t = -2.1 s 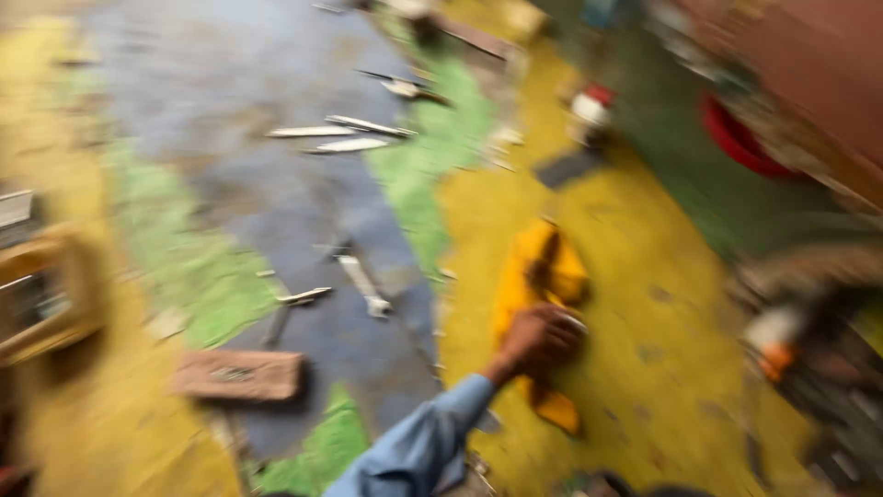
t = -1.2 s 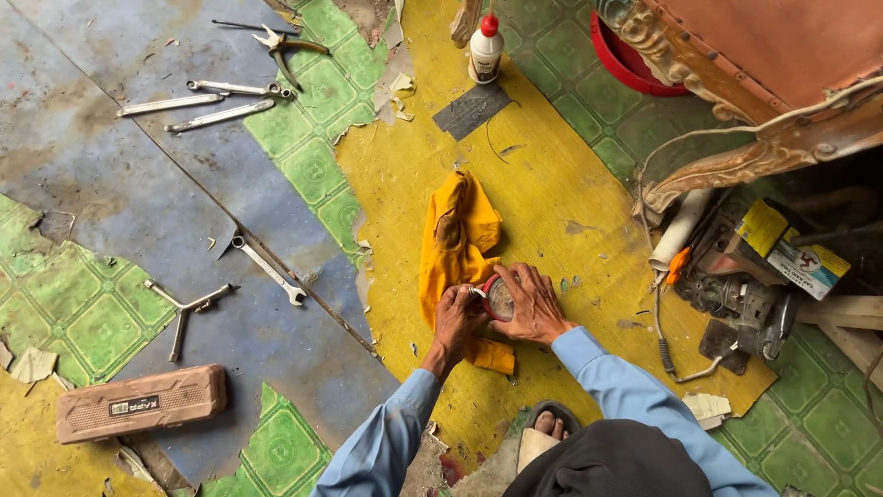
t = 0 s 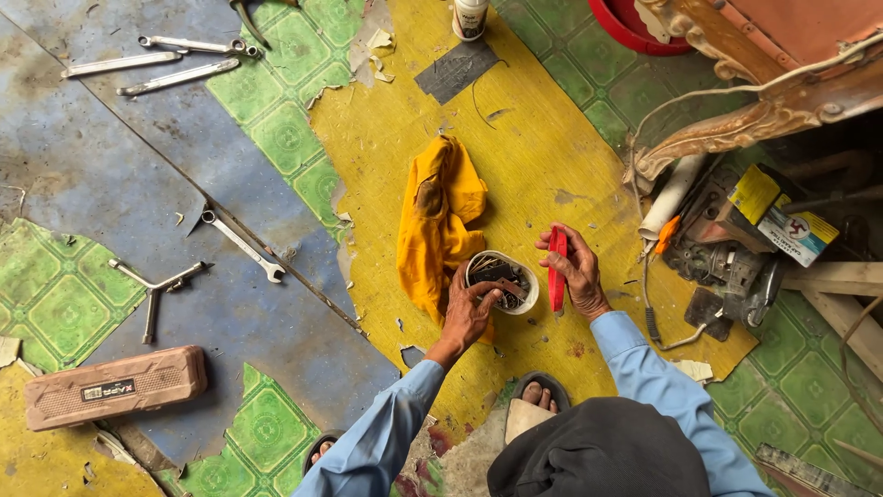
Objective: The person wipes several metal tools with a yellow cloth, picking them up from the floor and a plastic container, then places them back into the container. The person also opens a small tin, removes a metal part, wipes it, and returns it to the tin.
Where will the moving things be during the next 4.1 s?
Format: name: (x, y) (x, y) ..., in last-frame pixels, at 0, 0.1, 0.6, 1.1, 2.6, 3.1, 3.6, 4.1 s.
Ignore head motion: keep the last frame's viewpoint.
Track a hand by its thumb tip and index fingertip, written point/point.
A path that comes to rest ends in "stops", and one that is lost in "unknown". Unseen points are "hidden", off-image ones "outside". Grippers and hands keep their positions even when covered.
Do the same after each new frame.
red-rimmed oval lid: (557, 268) (555, 269) (549, 274) (548, 266) (534, 259) (536, 259) (543, 255) (557, 269)
flat black rectangular piece: hidden hidden hidden hidden (454, 258) (455, 258) (481, 272) (493, 268)
left hand: (499, 291)/(498, 288) (498, 294)/(499, 288) (470, 290)/(471, 269) (481, 296)/(479, 283) (441, 271)/(438, 272) (442, 271)/(438, 271) (469, 279)/(467, 277) (481, 276)/(478, 273)
right hand: (553, 251)/(552, 223) (551, 254)/(551, 226) (542, 262)/(543, 231) (524, 286)/(546, 233) (528, 282)/(521, 275) (524, 283)/(517, 270) (526, 274)/(528, 265) (514, 285)/(518, 276)

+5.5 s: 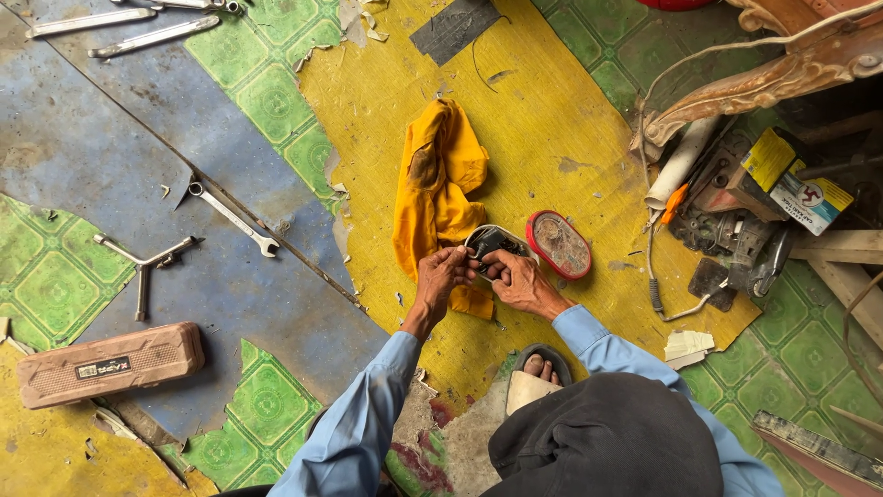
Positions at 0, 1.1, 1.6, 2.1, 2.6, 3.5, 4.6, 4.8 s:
small shiny metal bit: hidden (503, 253) (501, 254) (502, 253) (536, 232) hidden hidden hidden
left hand: (462, 247)/(472, 254) (466, 247)/(477, 252) (470, 247)/(481, 253) (470, 247)/(481, 255) (470, 249)/(478, 256) (480, 256)/(474, 238) (509, 265)/(504, 251) (512, 268)/(512, 257)
right hand: (495, 279)/(488, 262) (516, 255)/(512, 242) (514, 256)/(511, 245) (519, 255)/(516, 246) (549, 236)/(548, 228) (539, 264)/(536, 259) (533, 266)/(531, 257) (521, 266)/(520, 254)

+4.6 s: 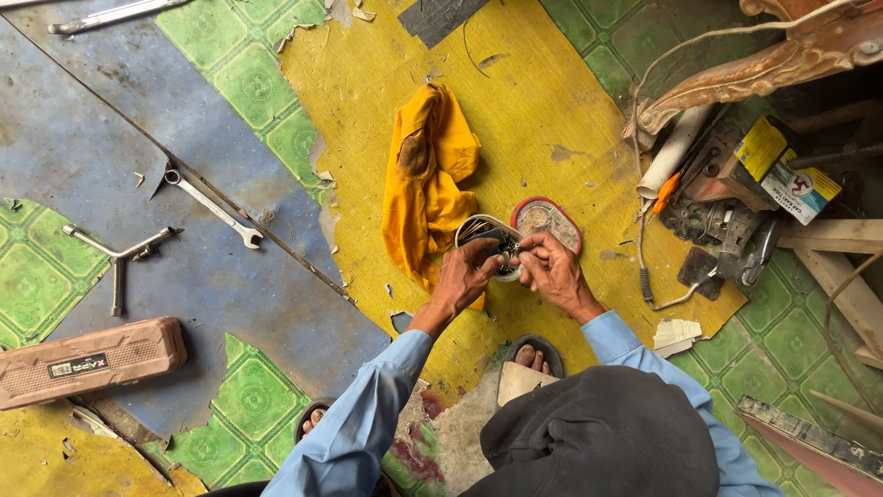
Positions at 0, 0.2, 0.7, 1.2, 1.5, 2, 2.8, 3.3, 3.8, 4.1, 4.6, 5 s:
left hand: (501, 255)/(495, 241) (504, 259)/(504, 247) (497, 250)/(497, 249) (497, 250)/(497, 251) (497, 252)/(497, 252) (496, 253)/(497, 253) (480, 243)/(477, 241) (478, 253)/(474, 248) (481, 255)/(474, 251) (482, 256)/(473, 251) (484, 264)/(477, 255) (491, 265)/(491, 254)
right hand: (524, 256)/(522, 247) (512, 257)/(511, 244) (511, 251)/(515, 235) (513, 254)/(520, 240) (513, 255)/(522, 244) (513, 258)/(522, 248) (539, 249)/(534, 243) (518, 273)/(519, 245) (526, 265)/(524, 250) (522, 268)/(528, 258) (506, 259)/(502, 243) (543, 255)/(547, 212)

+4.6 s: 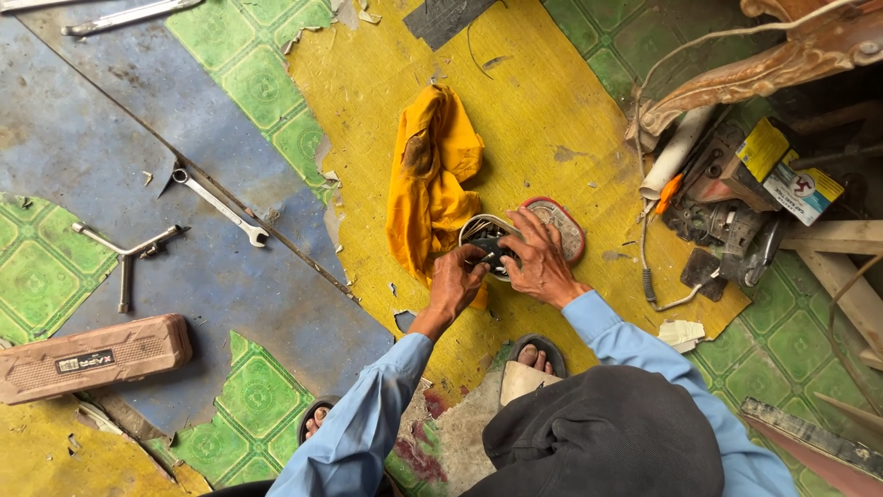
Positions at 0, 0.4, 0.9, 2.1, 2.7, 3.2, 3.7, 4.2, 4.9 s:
small white oval tin of metal bits: (493, 246) (493, 246) (496, 249) (491, 252) (487, 254) (476, 256) (490, 266) (715, 243) (655, 240)
red-rimmed oval lid: (552, 229) (544, 228) (553, 222) (491, 247) (487, 249) (479, 252) (493, 263) (724, 238) (662, 236)
left hand: (486, 264)/(480, 256) (494, 266)/(494, 254) (459, 248)/(450, 227) (463, 237)/(458, 238) (459, 242)/(454, 244) (447, 243)/(443, 249) (454, 240)/(458, 238) (471, 244)/(468, 242) (469, 249)/(465, 247)
right hand: (508, 260)/(505, 244) (545, 256)/(550, 213) (540, 250)/(558, 209) (493, 283)/(489, 231) (479, 286)/(477, 241) (476, 268)/(504, 238) (502, 266)/(504, 257) (723, 252)/(714, 249) (662, 248)/(650, 250)

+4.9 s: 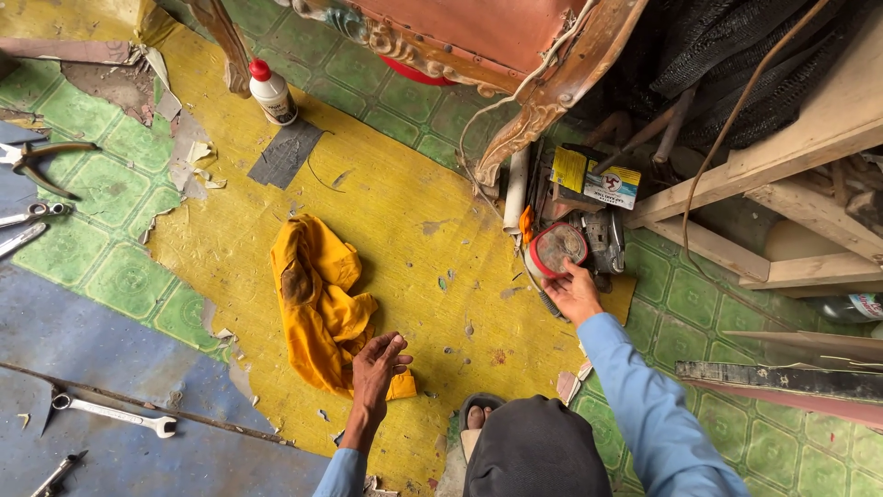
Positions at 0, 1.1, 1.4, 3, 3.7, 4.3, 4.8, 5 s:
yellow cloth: (319, 302) (319, 302) (319, 302) (338, 305) (341, 313) (212, 305) (227, 269) (197, 302)
small white oval tin of metal bits: (557, 254) (636, 288) (653, 259) hidden hidden hidden hidden hidden
red-rimmed oval lid: (559, 250) (648, 287) (659, 257) hidden hidden hidden hidden hidden
silver combination wrench: (115, 414) (115, 414) (115, 414) (115, 414) (132, 414) (120, 303) (99, 243) (88, 210)
left hand: (399, 337)/(398, 335) (397, 341)/(393, 337) (390, 344)/(389, 339) (329, 310)/(334, 324) (224, 382)/(204, 411) (231, 304)/(238, 303) (262, 285)/(266, 286) (245, 298)/(238, 307)
right hand: (566, 258)/(559, 263) (652, 289)/(635, 295) (660, 260)/(652, 262) (524, 248)/(524, 227) (354, 314)/(357, 234) (263, 269)/(251, 274) (185, 209)/(173, 193) (224, 256)/(209, 236)

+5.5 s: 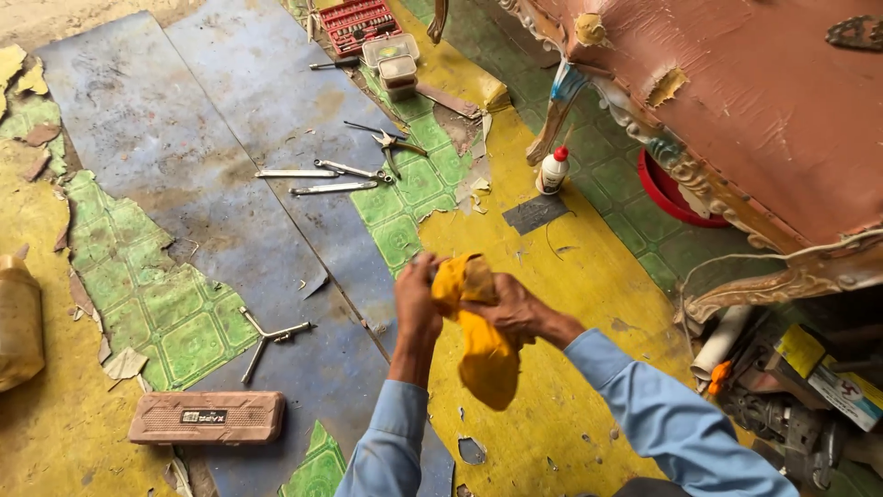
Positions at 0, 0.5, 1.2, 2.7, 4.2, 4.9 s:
yellow cloth: (477, 324) (459, 331) (465, 285) (505, 429) (302, 296) (244, 341)
silver combination wrench: (426, 234) (389, 283) (402, 275) (284, 276) hidden hidden
left hand: (420, 254)/(432, 258) (371, 259)/(384, 259) (377, 238)/(407, 213) (242, 210)/(364, 174) (227, 329)/(285, 359) (134, 349)/(212, 390)
right hand: (466, 310)/(468, 298) (451, 313)/(456, 304) (473, 290)/(464, 274) (440, 311)/(420, 325) (256, 277)/(274, 273) (219, 313)/(246, 311)

